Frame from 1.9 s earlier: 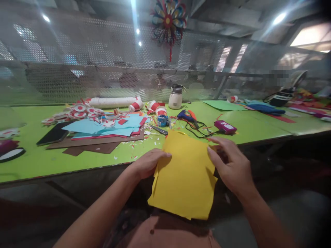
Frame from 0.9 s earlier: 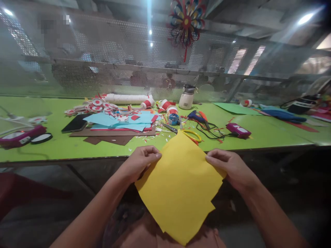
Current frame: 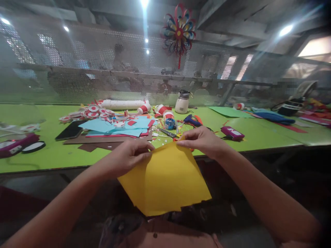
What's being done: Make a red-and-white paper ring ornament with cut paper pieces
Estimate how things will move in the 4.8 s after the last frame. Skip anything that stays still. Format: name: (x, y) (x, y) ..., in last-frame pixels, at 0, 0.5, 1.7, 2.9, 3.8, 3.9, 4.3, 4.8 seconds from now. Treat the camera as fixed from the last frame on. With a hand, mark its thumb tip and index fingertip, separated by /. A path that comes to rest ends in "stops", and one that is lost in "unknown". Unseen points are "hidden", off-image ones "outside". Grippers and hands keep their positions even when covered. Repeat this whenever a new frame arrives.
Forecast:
yellow paper sheet: (165, 179) (156, 170) (159, 169) (160, 155) (152, 148) (151, 148) (146, 148) (142, 142)
left hand: (152, 156)/(156, 156) (133, 142)/(139, 142) unknown
right hand: (178, 144)/(180, 148) (172, 135)/(177, 140) (176, 138)/(178, 143) (176, 127)/(178, 129) (179, 134)/(180, 133) (178, 136)/(178, 134) (176, 136)/(175, 135) (169, 163)/(163, 157)

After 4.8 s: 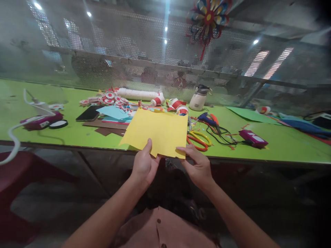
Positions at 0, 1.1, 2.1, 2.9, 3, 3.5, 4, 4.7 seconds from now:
left hand: (153, 138)/(154, 132) (153, 150)/(155, 150) (155, 145)/(148, 148) (156, 145)/(149, 148) (156, 145)/(149, 148) (159, 145)/(161, 146) (164, 160)/(165, 151) (166, 166)/(167, 151)
right hand: (182, 158)/(177, 152) (183, 151)/(179, 151) (182, 144)/(185, 149) (183, 146)/(184, 149) (183, 146)/(184, 148) (183, 146)/(181, 144) (184, 146)/(181, 145) (170, 165)/(166, 152)

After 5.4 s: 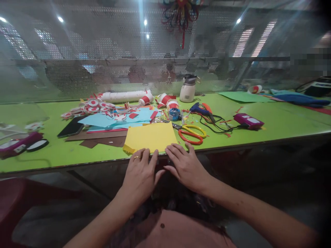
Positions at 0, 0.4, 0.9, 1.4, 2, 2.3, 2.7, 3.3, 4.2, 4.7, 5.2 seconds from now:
yellow paper sheet: (151, 138) (150, 138) (149, 139) (149, 139) (149, 139) (148, 140) (147, 142) (146, 151) (146, 153) (148, 151) (150, 150)
scissors with red and yellow handles: (184, 130) (184, 130) (184, 130) (184, 130) (184, 130) (184, 130) (184, 130) (184, 130) (184, 130) (193, 126) (214, 200)
left hand: (160, 168)/(158, 151) (160, 169)/(154, 151) (152, 170)/(146, 154) (155, 168)/(155, 152) (141, 164)/(137, 157) (133, 160)/(135, 155) (125, 166)/(128, 159) (159, 165)/(166, 169) (147, 170)/(147, 174) (148, 168)/(149, 174) (151, 166)/(149, 172)
right hand: (166, 166)/(164, 150) (174, 165)/(175, 149) (175, 164)/(175, 150) (174, 160)/(165, 150) (177, 152)/(177, 151) (176, 148)/(175, 143) (176, 152)/(172, 152) (170, 170)/(170, 159) (194, 134)/(183, 125) (194, 132)/(187, 124) (231, 242)/(205, 205)

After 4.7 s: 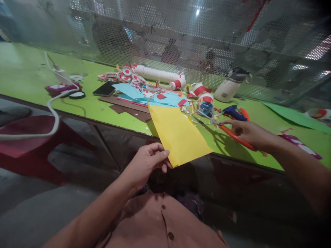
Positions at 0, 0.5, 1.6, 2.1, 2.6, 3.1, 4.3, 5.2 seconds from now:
yellow paper sheet: (177, 135) (177, 135) (186, 134) (182, 133) (183, 134) (183, 132) (184, 133) (185, 135)
scissors with red and yellow handles: (227, 129) (226, 210) (214, 214) (208, 208) (210, 210) (213, 211) (215, 214) (214, 214)
left hand: (172, 152)/(170, 157) (174, 151)/(170, 155) (186, 152)/(182, 158) (183, 152)/(179, 158) (186, 152)/(183, 157) (189, 152)/(186, 157) stops
right hand: (227, 135)/(220, 124) outside/(214, 210) (223, 235)/(204, 208) (215, 233)/(199, 206) (216, 228)/(199, 205) (214, 222)/(202, 204) (216, 223)/(201, 204) (213, 222)/(199, 209)

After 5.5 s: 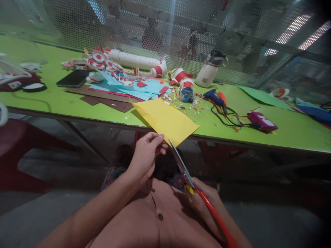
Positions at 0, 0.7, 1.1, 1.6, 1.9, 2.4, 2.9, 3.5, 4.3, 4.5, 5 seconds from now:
yellow paper sheet: (165, 121) (161, 119) (163, 119) (162, 120) (162, 120) (162, 120) (160, 120) (158, 119) (156, 120) stops
scissors with red and yellow handles: (191, 185) (191, 184) (191, 185) (191, 184) (191, 183) (191, 182) (191, 180) (190, 181) (187, 183) (186, 183) (183, 183)
left hand: (166, 136)/(164, 140) (167, 136)/(164, 140) (167, 137)/(165, 141) (167, 138)/(165, 142) (167, 138)/(166, 142) (167, 137)/(165, 142) (168, 137)/(165, 141) (167, 136)/(166, 140) (159, 133)/(160, 132) (157, 133)/(158, 130) (155, 133)/(155, 132)
right hand: (191, 192)/(181, 186) (191, 190)/(182, 186) (190, 190)/(181, 183) (191, 189)/(180, 181) (192, 187)/(180, 181) (191, 184)/(179, 180) (191, 183)/(180, 179) (192, 183)/(180, 182) (188, 186)/(175, 183) (187, 186)/(174, 183) (184, 188)/(173, 187)

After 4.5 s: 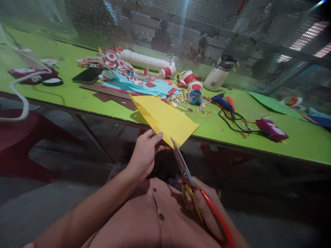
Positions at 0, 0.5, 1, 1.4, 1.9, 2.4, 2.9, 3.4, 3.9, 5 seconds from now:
yellow paper sheet: (165, 120) (165, 119) (163, 117) (167, 120) (168, 119) (169, 124) (169, 122) (169, 123) (169, 124) (169, 127)
scissors with red and yellow handles: (192, 185) (189, 185) (185, 186) stops
left hand: (166, 133)/(167, 130) (164, 133)/(164, 132) (158, 133)/(161, 133) (159, 136)/(163, 134) (157, 137)/(160, 135) (157, 135)/(159, 137) (157, 135)/(159, 136) (157, 136)/(158, 138) (157, 137)/(157, 139) (157, 138)/(158, 141)
right hand: (193, 187)/(179, 185) (190, 190)/(179, 188) (186, 192)/(186, 206) (186, 191)/(176, 196) (183, 193)/(174, 190) (182, 192)/(175, 188) (180, 191)/(173, 186) stops

